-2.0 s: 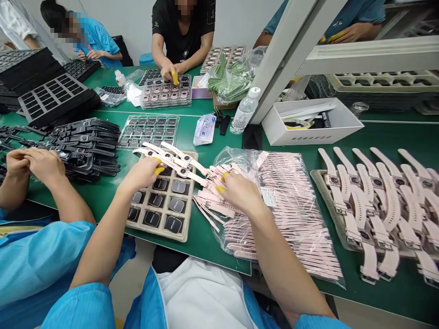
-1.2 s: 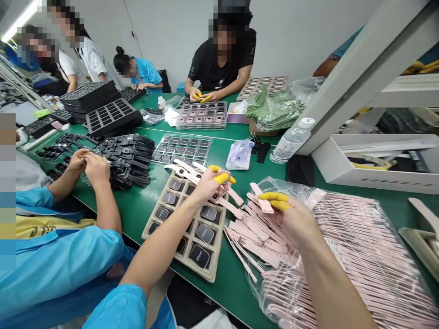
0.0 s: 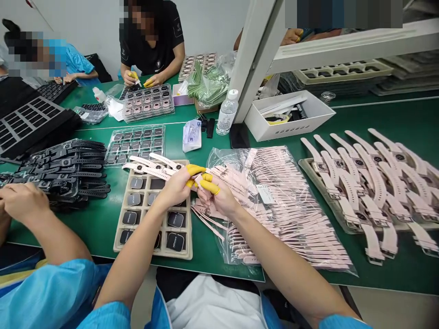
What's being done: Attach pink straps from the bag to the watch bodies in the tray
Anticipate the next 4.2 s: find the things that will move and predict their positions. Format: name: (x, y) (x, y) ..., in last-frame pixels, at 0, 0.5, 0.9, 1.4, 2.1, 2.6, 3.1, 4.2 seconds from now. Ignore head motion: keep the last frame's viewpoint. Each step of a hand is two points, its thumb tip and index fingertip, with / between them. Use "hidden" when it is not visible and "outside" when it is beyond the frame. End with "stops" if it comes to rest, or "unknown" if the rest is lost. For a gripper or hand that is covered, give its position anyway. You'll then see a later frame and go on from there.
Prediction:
square watch body: (195, 175) (197, 174) (197, 177) (194, 175) (146, 158) (201, 176) stops
pink perforated strap: (204, 187) (207, 185) (208, 187) (209, 185) (168, 166) hidden hidden hidden
pink buckle strap: hidden hidden hidden hidden (199, 186) (204, 184) (207, 185) (209, 186)
left hand: (188, 182)/(208, 170) (190, 180)/(205, 168) (196, 180)/(205, 172) (199, 178)/(201, 170) (159, 151)/(151, 153) (191, 183)/(209, 172) (192, 178)/(206, 169) (200, 179)/(208, 171)
right hand: (201, 180)/(202, 185) (202, 177)/(203, 182) (203, 175)/(206, 184) (205, 172)/(205, 182) (196, 181)/(198, 190) (197, 184)/(198, 188) (202, 178)/(204, 182) (203, 177)/(211, 184)

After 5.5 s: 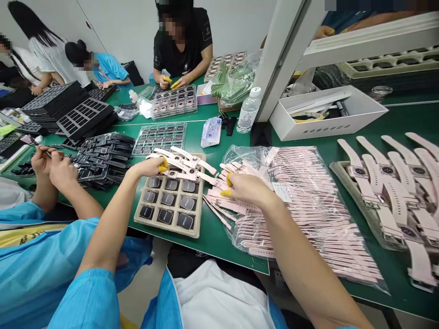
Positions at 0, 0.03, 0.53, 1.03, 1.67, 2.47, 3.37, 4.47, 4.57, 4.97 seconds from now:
square watch body: hidden hidden hidden (157, 172) (169, 162) (211, 169) stops
pink perforated strap: hidden hidden (231, 173) (237, 158) (231, 163) (219, 177) stops
left hand: (166, 169)/(166, 170) (166, 168)/(166, 169) (159, 166)/(159, 166) (156, 170)/(157, 170) (175, 164)/(171, 163) (204, 172)/(219, 161) (206, 173)/(216, 163) (210, 174)/(216, 166) (210, 177)/(214, 170) (211, 174)/(213, 165)
right hand: (224, 193)/(233, 189) (224, 192)/(233, 189) (222, 177)/(233, 178) (228, 157)/(233, 157) (222, 161)/(225, 162) (212, 172)/(213, 176) (212, 171)/(216, 178) (213, 170)/(224, 186) (211, 171)/(222, 186) (212, 168)/(217, 181)

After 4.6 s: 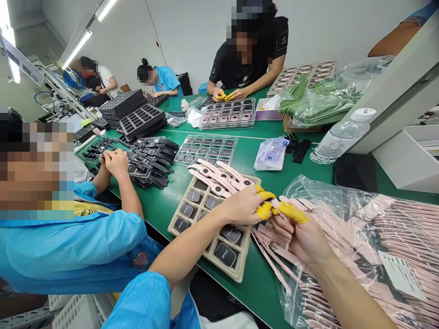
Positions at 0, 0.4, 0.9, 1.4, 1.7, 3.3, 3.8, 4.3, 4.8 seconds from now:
square watch body: (270, 201) (268, 199) (213, 167) (270, 202) (270, 201) (242, 203) (223, 189) (220, 178) (220, 178)
pink perforated strap: (281, 213) (283, 214) (240, 183) hidden hidden hidden (204, 177) (204, 168) (204, 168)
pink buckle strap: hidden hidden (271, 214) (275, 215) (277, 214) (265, 221) (251, 208) (242, 192) (242, 192)
left hand: (270, 209)/(275, 201) (273, 206)/(276, 194) (230, 163)/(224, 163) (261, 205)/(284, 198) (263, 203)/(280, 196) (239, 192)/(248, 189) (193, 181)/(196, 185) (192, 172)/(190, 172) (233, 216)/(229, 210)
right hand: (276, 203)/(289, 227) (281, 201)/(284, 220) (270, 205)/(276, 224) (271, 207)/(276, 221) (273, 205)/(275, 214) (268, 213)/(269, 214) (265, 214)/(261, 213) (277, 209)/(272, 209) (281, 221)/(284, 223)

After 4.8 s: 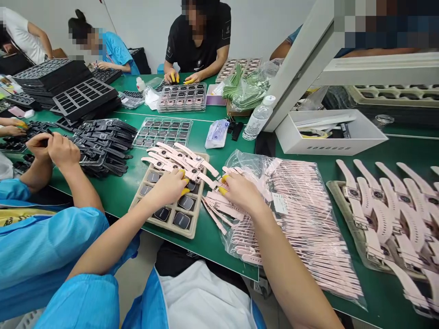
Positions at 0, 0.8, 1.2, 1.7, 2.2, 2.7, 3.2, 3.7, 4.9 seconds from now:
square watch body: (189, 186) (191, 180) (213, 165) (216, 168) (216, 169) (214, 170) (190, 153) (170, 147) (217, 171)
pink perforated strap: hidden (243, 176) (222, 179) (224, 178) (223, 180) (223, 183) (207, 169) (190, 159) hidden
left hand: (187, 190)/(184, 186) (188, 184)/(184, 184) (211, 170)/(221, 160) (210, 172)/(227, 163) (215, 172)/(226, 165) (215, 173)/(221, 167) (202, 151)/(196, 151) (184, 141)/(179, 142) (216, 176)/(224, 168)
right hand: (222, 187)/(224, 188) (239, 172)/(241, 173) (221, 169)/(219, 176) (220, 169)/(219, 176) (221, 168)/(225, 178) (220, 168)/(221, 179) (215, 171)/(212, 185) (213, 171)/(216, 180) (219, 170)/(224, 183)

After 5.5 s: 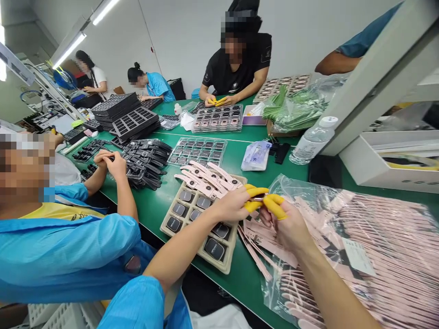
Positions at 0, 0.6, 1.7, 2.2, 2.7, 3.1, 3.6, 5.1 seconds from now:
square watch body: (259, 198) (225, 197) (226, 208) stops
pink perforated strap: hidden (200, 183) (210, 193) (210, 193) hidden hidden hidden hidden
pink buckle strap: (270, 209) (243, 207) (246, 225) stops
square watch body: hidden hidden (198, 201) (201, 186) (255, 185) (261, 193) (260, 195) (206, 166)
pink perforated strap: hidden hidden (273, 207) (291, 195) (266, 206) (269, 208) (271, 210) (230, 184)
left hand: (260, 204)/(270, 192) (208, 191)/(211, 192) (202, 203)/(203, 200) (207, 190)/(204, 190) (252, 189)/(265, 181) (250, 195)/(274, 190) (259, 198)/(274, 191) (221, 160)/(216, 161)
right hand: (264, 198)/(262, 205) (246, 211)/(243, 215) (269, 211)/(272, 211) (289, 191)/(290, 194) (270, 195)/(266, 203) (268, 196)/(268, 206) (269, 194)/(269, 204) (259, 198)/(264, 213)

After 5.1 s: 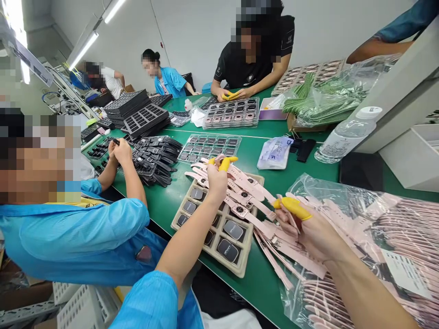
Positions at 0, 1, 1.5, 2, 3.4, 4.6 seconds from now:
square watch body: (219, 163) (279, 197) (281, 201) (280, 200) (283, 199) (242, 194)
pink perforated strap: (246, 183) hidden hidden hidden hidden (222, 182)
pink buckle strap: (288, 212) (287, 209) (291, 215) (290, 215) (294, 212) (266, 207)
left hand: (236, 157)/(230, 157) (273, 200)/(296, 192) (280, 207)/(292, 197) (277, 206)/(289, 200) (280, 201)/(296, 197) (210, 187)/(213, 191)
right hand: (280, 198)/(285, 215) (283, 197)/(295, 222) (285, 198)/(297, 221) (283, 200)/(291, 215) (288, 200)/(294, 208) (280, 207)/(283, 211)

